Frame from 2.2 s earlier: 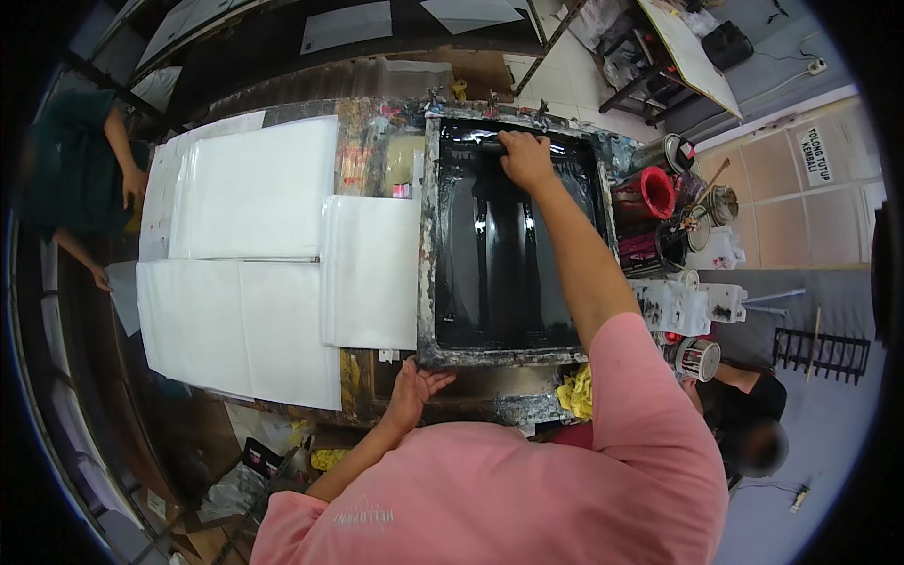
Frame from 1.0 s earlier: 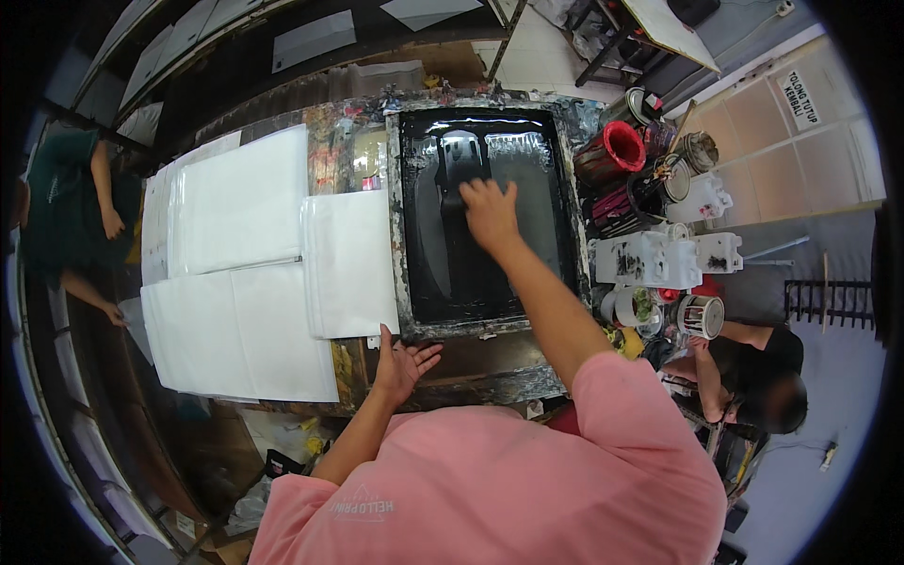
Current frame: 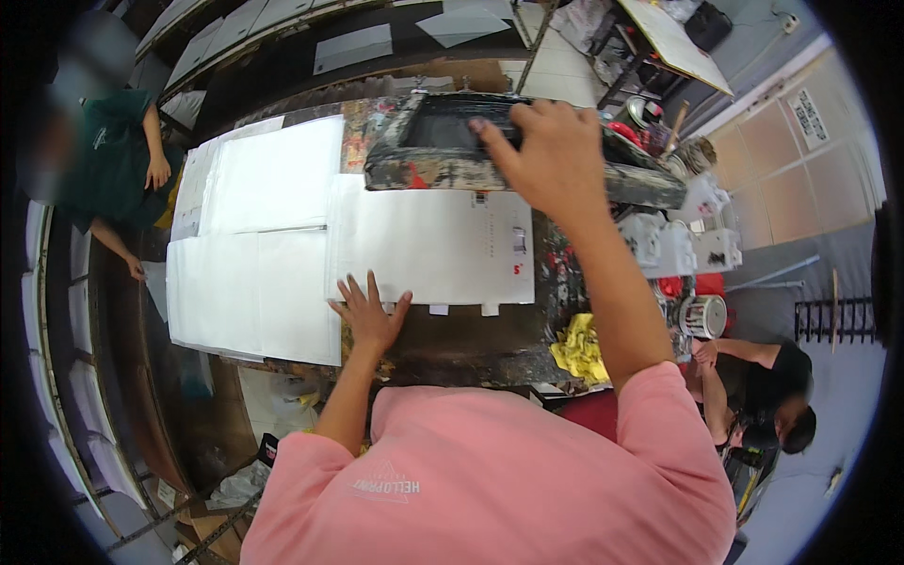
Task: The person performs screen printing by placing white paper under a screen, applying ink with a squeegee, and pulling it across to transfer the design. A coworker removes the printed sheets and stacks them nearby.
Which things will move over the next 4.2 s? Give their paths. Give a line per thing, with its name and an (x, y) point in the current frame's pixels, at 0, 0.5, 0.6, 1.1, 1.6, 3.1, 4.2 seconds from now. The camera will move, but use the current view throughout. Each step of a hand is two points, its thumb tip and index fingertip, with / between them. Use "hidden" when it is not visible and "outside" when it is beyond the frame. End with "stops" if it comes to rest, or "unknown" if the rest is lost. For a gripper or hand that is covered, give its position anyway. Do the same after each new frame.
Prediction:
ink-stained screen printing frame: (516, 145) (492, 144) (494, 142) (511, 153) (515, 160) (503, 176) (523, 159)
small black squeegee: (525, 124) (520, 110) (516, 114) (512, 119) (511, 129) (501, 200) (496, 126)
white printed sheet: (434, 243) (399, 241) (406, 251) (62, 416) stops
white printed sheet: hidden hidden hidden (446, 244) (446, 244) (446, 244) (392, 244)
left hand: (406, 294)/(366, 269) (419, 277)/(370, 255) (399, 254)/(353, 241) (457, 298)/(456, 267) (426, 260)/(421, 225) (353, 259)/(411, 238) (312, 266)/(277, 254)
right hand: (477, 129)/(520, 127) (481, 110)/(519, 104) (476, 115)/(515, 110) (473, 119)/(517, 113) (468, 144)/(513, 120) (465, 212)/(500, 193) (458, 134)/(502, 119)

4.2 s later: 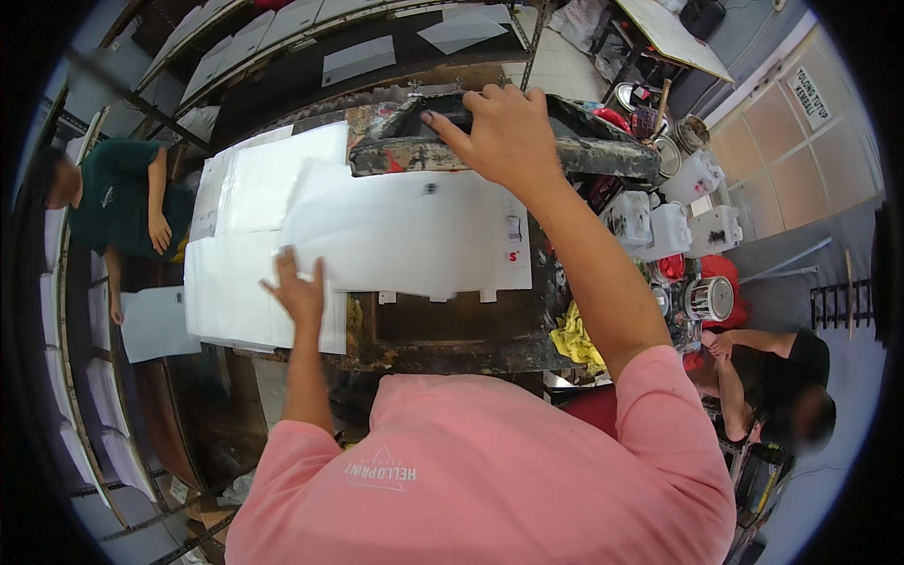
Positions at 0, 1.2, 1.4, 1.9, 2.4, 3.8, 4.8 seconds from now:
ink-stained screen printing frame: (494, 141) (501, 144) (498, 142) (489, 140) (498, 184) (490, 152) (495, 135)
small black squeegee: (469, 114) (475, 114) (473, 113) (479, 107) (486, 207) (481, 141) (473, 101)
white printed sheet: (388, 233) (301, 224) stops
white printed sheet: (506, 240) (506, 240) (506, 240) (506, 240) (506, 240) (506, 240) (333, 235)
left hand: (319, 260)/(286, 250) (477, 266)/(473, 243) (475, 279)/(468, 251) (476, 289)/(470, 260) (335, 255)/(394, 260) (407, 257)/(388, 231) (303, 281)/(271, 269)
right hand: (432, 123)/(476, 109) (438, 120)/(478, 105) (436, 120)/(477, 107) (440, 113)/(484, 102) (477, 229)/(484, 203) (444, 149)/(484, 136) (437, 104)/(483, 92)

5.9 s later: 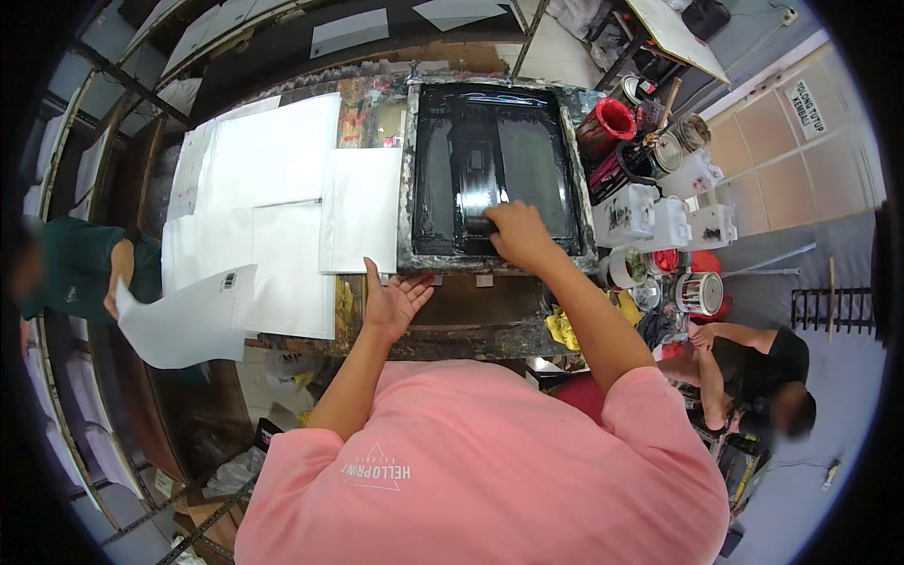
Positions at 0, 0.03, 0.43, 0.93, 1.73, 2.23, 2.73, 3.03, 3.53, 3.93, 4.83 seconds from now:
ink-stained screen printing frame: (494, 175) (494, 175) (494, 175) (494, 175) (493, 113) (502, 118) stops
small black squeegee: (501, 215) (501, 223) (486, 231) (495, 208) (521, 83) (505, 89) (507, 93) (507, 91) (506, 78) (504, 85) (511, 85)
white printed sheet: (360, 210) (360, 210) (360, 210) (360, 210) (414, 215) (419, 214) (416, 224) (390, 209) (200, 369) stops
stack of white sheets: (357, 213) (357, 213) (357, 213) (357, 213) (357, 213) (357, 213) (357, 213) (357, 213) (357, 213) (357, 213) (428, 219)
left hand: (357, 253)/(410, 262) (362, 256)/(413, 265) (380, 265)/(419, 283) (382, 263)/(420, 276) (404, 282)/(364, 258) (375, 261)/(337, 253) (355, 232)/(348, 238) (302, 220)/(300, 231) (481, 263)/(465, 230) (496, 249)/(479, 216) (502, 247)/(488, 216)
right hand: (490, 236)/(485, 212) (492, 244)/(485, 222) (481, 247)/(473, 228) (489, 224)/(483, 209) (486, 84)/(520, 79) (470, 88)/(510, 84) (475, 93)/(515, 90) (471, 90)/(510, 86) (469, 78)/(511, 74) (464, 80)/(507, 75) (472, 84)/(512, 79)

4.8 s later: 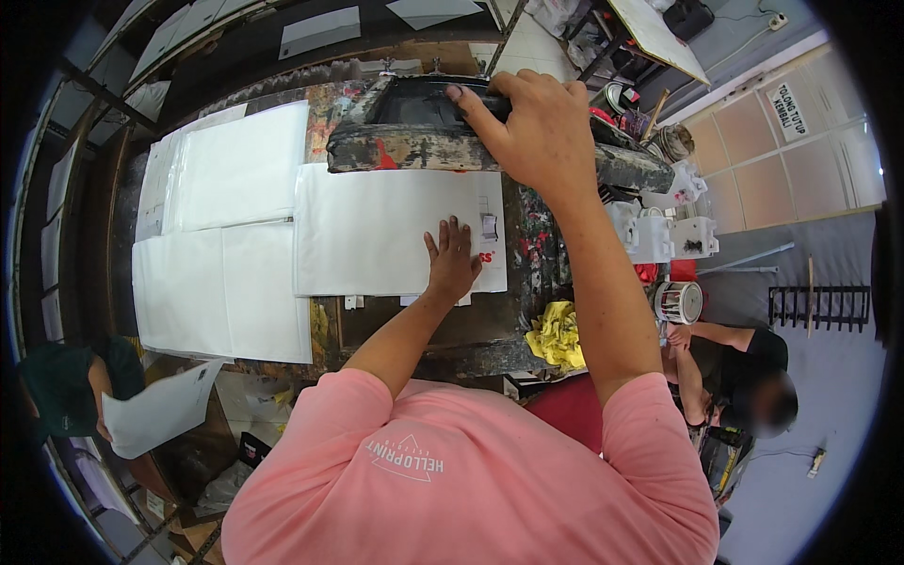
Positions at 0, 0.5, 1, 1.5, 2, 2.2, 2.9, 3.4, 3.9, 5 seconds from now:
ink-stained screen printing frame: (487, 134) (479, 133) (485, 129) (486, 137) (486, 140) (483, 140) (482, 144) (487, 145) (491, 146) (469, 189)
small black squeegee: (497, 102) (497, 106) (498, 96) (490, 98) (486, 103) (495, 105) (493, 111) (490, 109) (487, 113) (464, 113)
white printed sheet: (401, 230) (398, 230) (401, 228) (399, 230) (400, 233) (401, 229) (403, 227) (402, 233) (335, 226) (335, 226)
stack of white sheets: (401, 233) (395, 233) (399, 231) (397, 233) (397, 236) (398, 232) (400, 230) (401, 236) (332, 229) (332, 229)
left hand: (478, 259)/(463, 227) (429, 234)/(401, 210) (319, 243)/(297, 233) (312, 246)/(305, 230) (316, 245)/(310, 227) (318, 243)/(306, 224) (318, 241)/(297, 219) (444, 293)/(447, 263) (451, 291)/(444, 255) (369, 310)/(400, 304)
right hand: (455, 102)/(498, 93) (457, 104)/(502, 101) (454, 99)/(498, 90) (452, 97)/(492, 85) (450, 102)/(491, 90) (455, 105)/(493, 86) (455, 113)/(491, 95) (450, 113)/(492, 98) (447, 119)/(490, 105) (456, 130)/(449, 114)

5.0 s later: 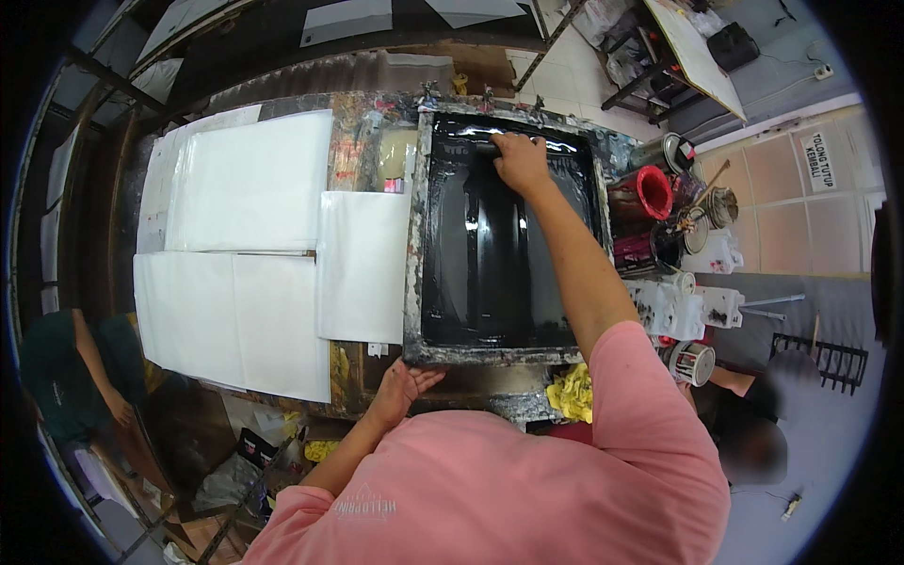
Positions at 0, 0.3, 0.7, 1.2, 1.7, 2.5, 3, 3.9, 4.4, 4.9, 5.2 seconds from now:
ink-stained screen printing frame: (508, 234) (508, 234) (508, 234) (508, 234) (526, 247) (560, 212) (556, 227) (550, 240) (508, 236) (508, 236) (529, 254)
small black squeegee: (511, 143) (507, 238) (504, 312) (502, 216) (513, 311) (597, 202) (566, 236) (540, 280) (495, 315) (501, 208) (510, 319)
white printed sheet: (363, 266) (363, 266) (363, 266) (363, 266) (363, 266) (430, 271) (396, 276) (153, 474) stops
left hand: (394, 359)/(425, 352) (391, 343)/(427, 336) (384, 324)/(422, 325) (390, 329)/(417, 337) (379, 338)/(417, 330) (410, 344)/(358, 311) (331, 312)/(292, 295) (346, 350)/(397, 294) (376, 323)/(405, 331) (377, 328)/(409, 333) (359, 337)/(404, 331)
right hand: (500, 161)/(494, 142) (502, 257)/(496, 233) (492, 330)/(489, 313) (495, 232)/(488, 212) (491, 329)/(505, 305) (552, 200)/(599, 176) (521, 244)/(568, 219) (493, 297)/(537, 259) (491, 325)/(483, 305) (499, 227)/(489, 209) (488, 333)/(508, 302)

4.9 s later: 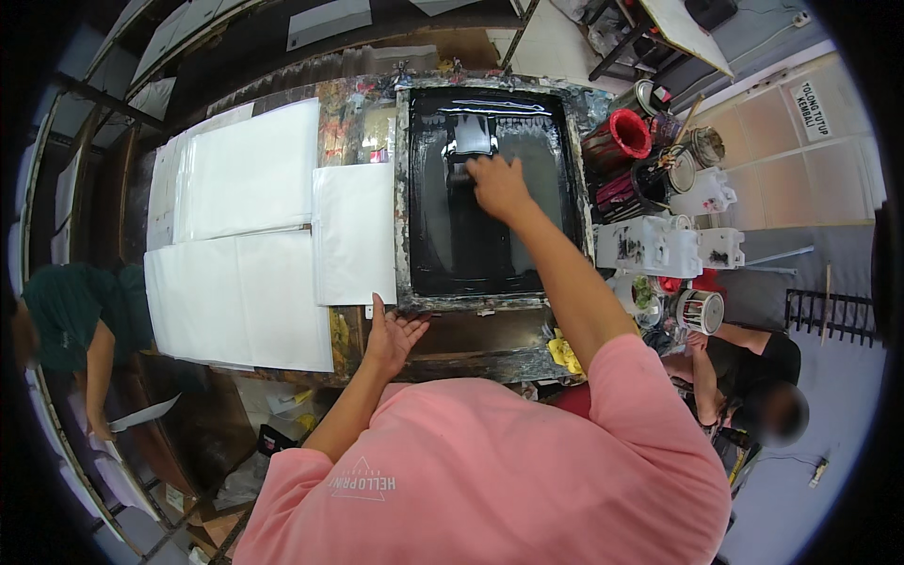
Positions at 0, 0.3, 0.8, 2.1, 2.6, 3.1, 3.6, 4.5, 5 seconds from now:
ink-stained screen printing frame: (492, 194) (504, 198) (514, 150) (522, 156) (540, 161) (526, 164) (520, 154) (491, 191) (491, 191)
small black squeegee: (483, 168) (496, 266) (525, 129) (518, 119) (510, 123) (512, 126) (527, 115) (481, 213) (493, 247)
white printed sheet: (355, 234) (355, 234) (421, 244) (171, 402) stops
stack of white sheets: (352, 237) (352, 237) (352, 237) (352, 237) (352, 237) (352, 237) (417, 237) (354, 236) (354, 236)
left hand: (372, 293)/(408, 300) (351, 294)/(397, 290) (398, 304)/(356, 270) (481, 291)/(470, 257) (465, 273)/(464, 248) (467, 286)/(463, 256) (471, 286)/(464, 255) (377, 290)/(415, 301) (374, 293)/(412, 297)
right hand: (482, 186)/(471, 171) (475, 281)/(492, 249) (475, 129)/(529, 113) (470, 123)/(523, 98) (462, 128)/(514, 107) (468, 130)/(520, 107) (478, 114)/(511, 90) (479, 227)/(469, 204) (484, 262)/(483, 238)

